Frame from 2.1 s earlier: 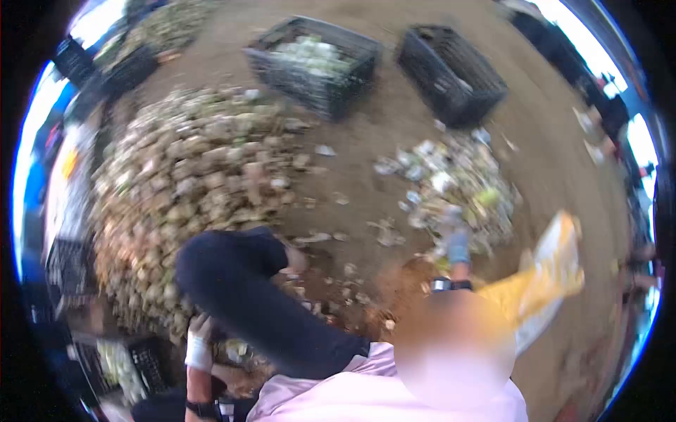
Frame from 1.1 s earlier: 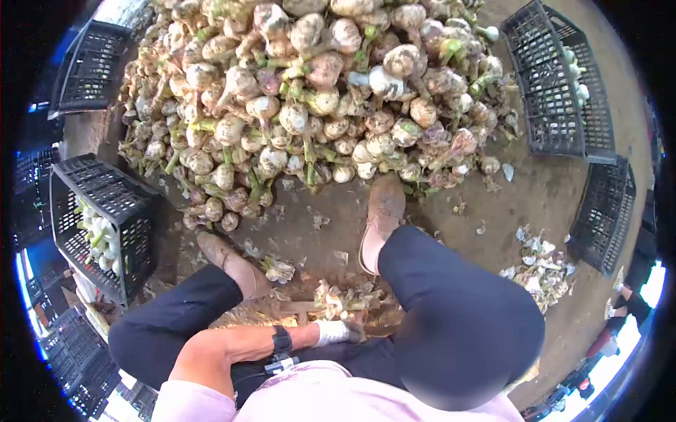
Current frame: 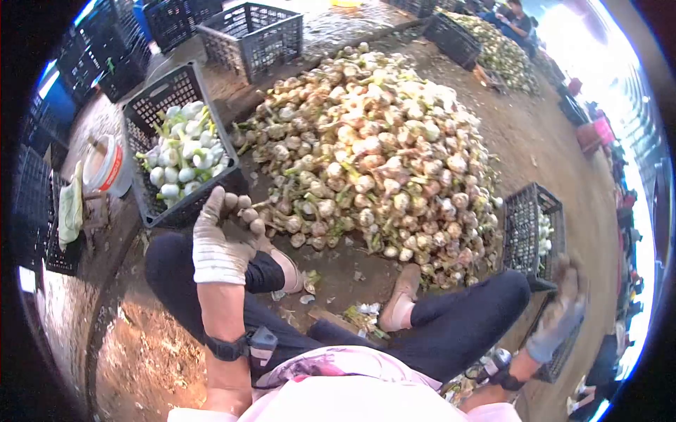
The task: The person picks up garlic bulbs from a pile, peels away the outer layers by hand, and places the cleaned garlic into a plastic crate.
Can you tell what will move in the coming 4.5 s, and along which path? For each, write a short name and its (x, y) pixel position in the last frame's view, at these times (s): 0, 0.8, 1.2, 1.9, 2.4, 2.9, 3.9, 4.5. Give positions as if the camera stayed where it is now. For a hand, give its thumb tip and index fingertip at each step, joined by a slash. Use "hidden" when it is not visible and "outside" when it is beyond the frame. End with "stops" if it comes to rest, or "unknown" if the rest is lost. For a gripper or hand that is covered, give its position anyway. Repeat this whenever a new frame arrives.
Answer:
garlic bulb: hidden (285, 222) (310, 221) (356, 239) (365, 237) (360, 245) (357, 256) (357, 268)
left hand: (215, 187)/(227, 199) (267, 223)/(269, 223) (318, 219)/(311, 204) (351, 222)/(352, 222) (364, 229)/(357, 220) (365, 238)/(362, 236) (363, 244)/(363, 242) (369, 253)/(366, 251)
right hand: (562, 271)/(561, 255) (283, 210)/(288, 207) (327, 214)/(325, 214) (367, 237)/(362, 229) (375, 257)/(370, 247) (369, 251)/(370, 245) (364, 253)/(367, 236) (368, 260)/(365, 245)

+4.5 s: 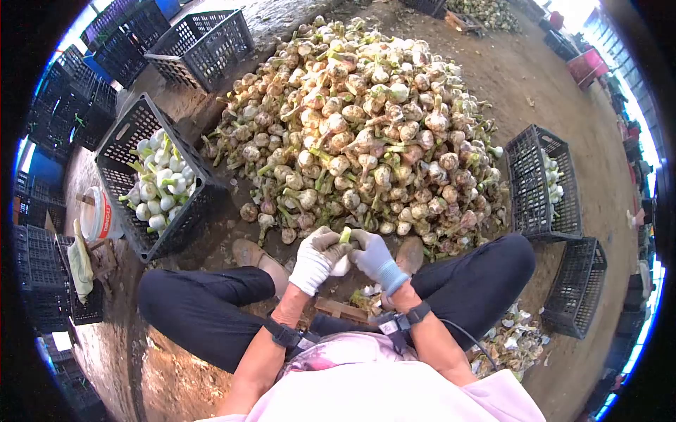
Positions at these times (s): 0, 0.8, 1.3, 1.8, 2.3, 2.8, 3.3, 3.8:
garlic bulb: (340, 262) (312, 238) (317, 242) (305, 238) hidden hidden hidden hidden
garlic bulb: hidden hidden hidden hidden (309, 193) (302, 210) (330, 227) (334, 234)
left hand: (347, 245)/(344, 242) (296, 221)/(304, 230) (307, 221)/(306, 224) (291, 219)/(294, 223) (229, 217)/(237, 218) (281, 225)/(285, 222) (335, 231)/(326, 211) (324, 226)/(323, 217)
right hand: (351, 250)/(346, 234) (326, 242)/(326, 226) (332, 236)/(330, 233) (345, 276)/(343, 276) (298, 203)/(305, 191) (308, 199)/(311, 194) (346, 219)/(341, 216) (349, 233)/(343, 225)

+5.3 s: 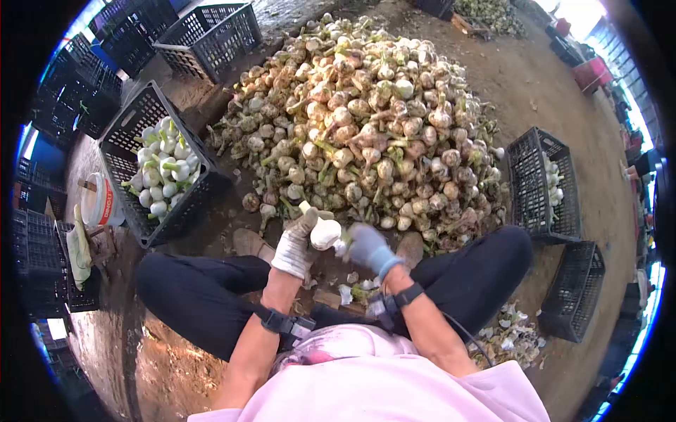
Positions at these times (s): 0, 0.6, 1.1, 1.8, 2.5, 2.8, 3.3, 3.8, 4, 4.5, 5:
garlic bulb: (325, 233) (305, 225) (155, 151) hidden hidden hidden hidden hidden hidden hidden hidden
garlic bulb: hidden hidden (317, 205) (291, 209) (337, 220) (332, 223) (332, 225) (325, 231) (322, 232) (309, 218) (310, 229)
left hand: (317, 212)/(328, 218) (287, 211)/(294, 216) (165, 204)/(184, 185) (281, 203)/(292, 197) (334, 218)/(331, 203) (323, 213)/(326, 208) (322, 212)/(323, 211) (327, 222)/(328, 215) (325, 221)/(327, 217) (293, 214)/(299, 210) (303, 211)/(310, 206)
right hand: (342, 248)/(348, 243) (364, 236)/(361, 235) (315, 208)/(317, 194) (300, 215)/(306, 197) (356, 215)/(348, 213) (346, 225)/(340, 219) (345, 238)/(339, 231) (344, 232)/(337, 226) (356, 226)/(349, 224) (337, 271)/(331, 266) (333, 231)/(331, 209)

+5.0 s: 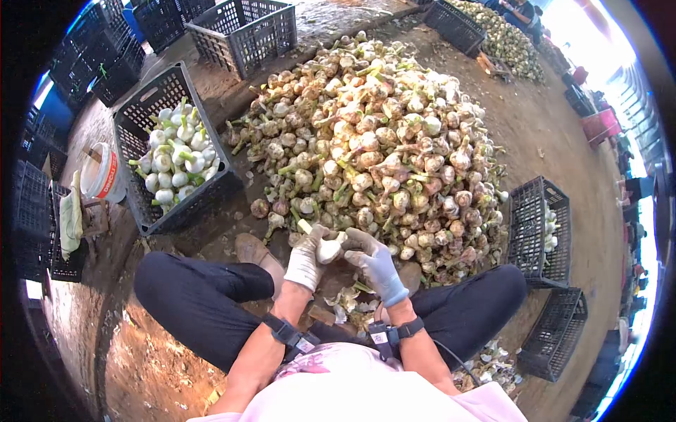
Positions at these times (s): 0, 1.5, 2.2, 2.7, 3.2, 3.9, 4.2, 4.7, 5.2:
garlic bulb: (328, 249) (328, 243) (334, 247) (318, 246) (161, 158) (166, 175) stops
garlic bulb: hidden hidden hidden hidden (343, 249) (323, 230) (347, 235) (357, 242) (356, 243)
left hand: (323, 230)/(329, 226) (317, 223)/(326, 222) (332, 229)/(335, 229) (301, 223)/(314, 230) (187, 200)/(212, 184) (323, 227)/(327, 222) (359, 243)/(342, 222) (365, 246)/(350, 227) (356, 242)/(349, 229)
right hand: (350, 254)/(349, 233) (354, 249)/(351, 242) (351, 255)/(351, 242) (357, 250)/(354, 245) (334, 249)/(338, 247) (343, 223)/(337, 224) (366, 231)/(360, 228) (383, 240)/(375, 232) (381, 245)/(372, 237)

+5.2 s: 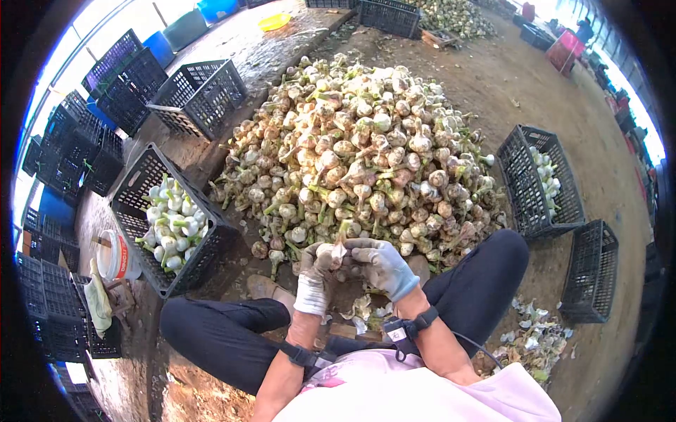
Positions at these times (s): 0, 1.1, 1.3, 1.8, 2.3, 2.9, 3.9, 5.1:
garlic bulb: (332, 255) (331, 258) (332, 259) (331, 263) (337, 259) (338, 266) (330, 268) (328, 275)
left hand: (328, 255)/(325, 245) (317, 247)/(326, 253) (318, 247)/(328, 253) (318, 250)/(326, 257) (337, 251)/(333, 248) (339, 261)/(336, 253) (328, 254)/(330, 252) (324, 258)/(331, 258)
right hand: (354, 251)/(346, 245) (342, 251)/(339, 248) (346, 255)/(340, 249) (346, 259)/(340, 255) (353, 258)/(346, 256) (354, 258)/(350, 255) (344, 258)/(341, 261) (343, 267)/(339, 268)

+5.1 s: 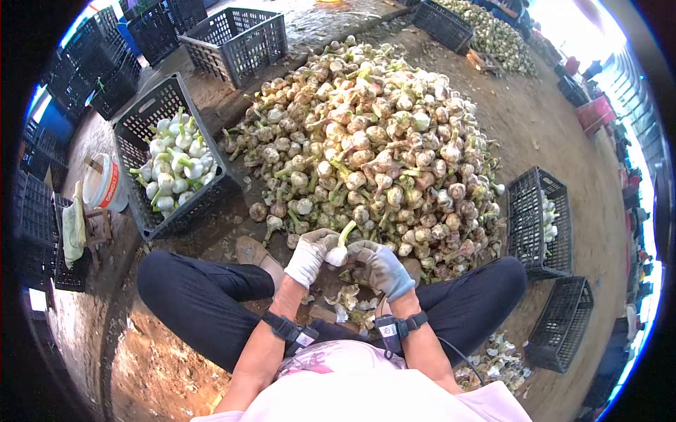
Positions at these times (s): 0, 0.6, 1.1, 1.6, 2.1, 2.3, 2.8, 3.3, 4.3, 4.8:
garlic bulb: (336, 255) (335, 251) (339, 256) (333, 248) (330, 241) (330, 243) (321, 242) (323, 246) hidden hidden
garlic bulb: (303, 207) (303, 207) (303, 207) (303, 207) (303, 207) (303, 207) (303, 207) (303, 207) (295, 206) (340, 225)
left hand: (337, 237)/(343, 239) (338, 243)/(339, 237) (337, 247)/(341, 241) (336, 231)/(336, 232) (322, 225)/(335, 223) (327, 227)/(330, 224) (310, 218)/(319, 227) (312, 217)/(318, 226) (275, 223)/(285, 227) (336, 225)/(339, 212)
right hand: (354, 251)/(348, 251) (353, 247)/(350, 243) (359, 247)/(355, 243) (353, 244)/(349, 238) (358, 248)/(361, 216) (344, 249)/(349, 222) (349, 259)/(346, 252) (332, 252)/(334, 236) (295, 207)/(295, 198) (353, 218)/(351, 215)

